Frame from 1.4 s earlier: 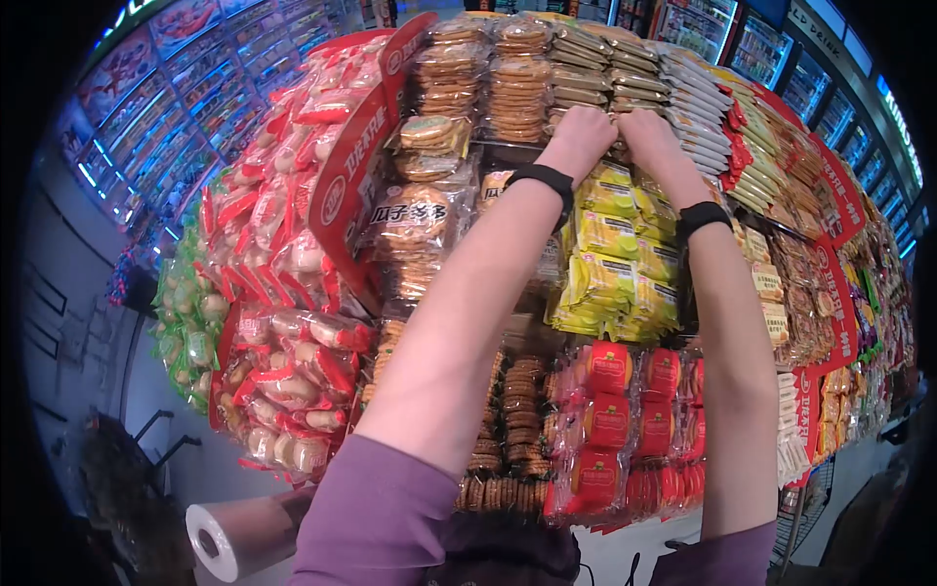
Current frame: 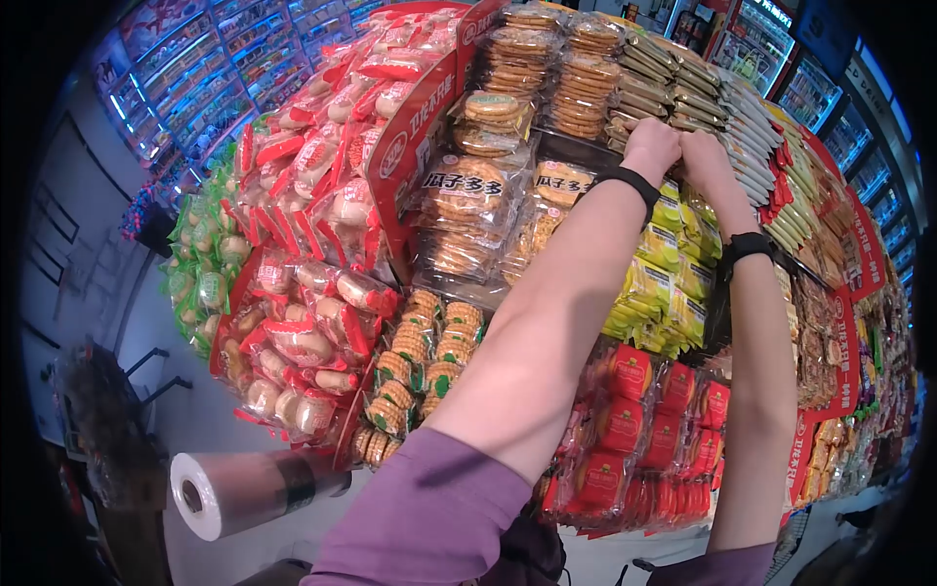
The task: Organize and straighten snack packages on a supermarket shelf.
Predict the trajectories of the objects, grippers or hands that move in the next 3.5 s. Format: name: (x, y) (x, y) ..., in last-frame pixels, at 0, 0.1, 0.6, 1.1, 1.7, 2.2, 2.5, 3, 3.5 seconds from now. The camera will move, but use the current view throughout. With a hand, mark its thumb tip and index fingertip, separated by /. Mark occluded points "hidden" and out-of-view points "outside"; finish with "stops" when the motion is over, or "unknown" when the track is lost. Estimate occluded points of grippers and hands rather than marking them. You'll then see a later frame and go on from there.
gold snack packet: (679, 135) (679, 134) (680, 133) (675, 144) (694, 151) (714, 158) (665, 131) stops
left hand: (660, 152)/(656, 148) (661, 150)/(657, 147) (662, 154)/(660, 150) (659, 150)/(659, 147) (637, 155)/(639, 144) (667, 154)/(659, 143) (652, 147)/(640, 136) (649, 136)/(651, 115) (794, 291)/(796, 275)
right hand: (685, 167)/(683, 149) (687, 163)/(682, 149) (687, 166)/(683, 149) (678, 164)/(675, 138) (668, 168)/(677, 139) (718, 207)/(725, 167) (804, 269)/(807, 256) (815, 292)/(821, 277) (814, 289)/(819, 279)

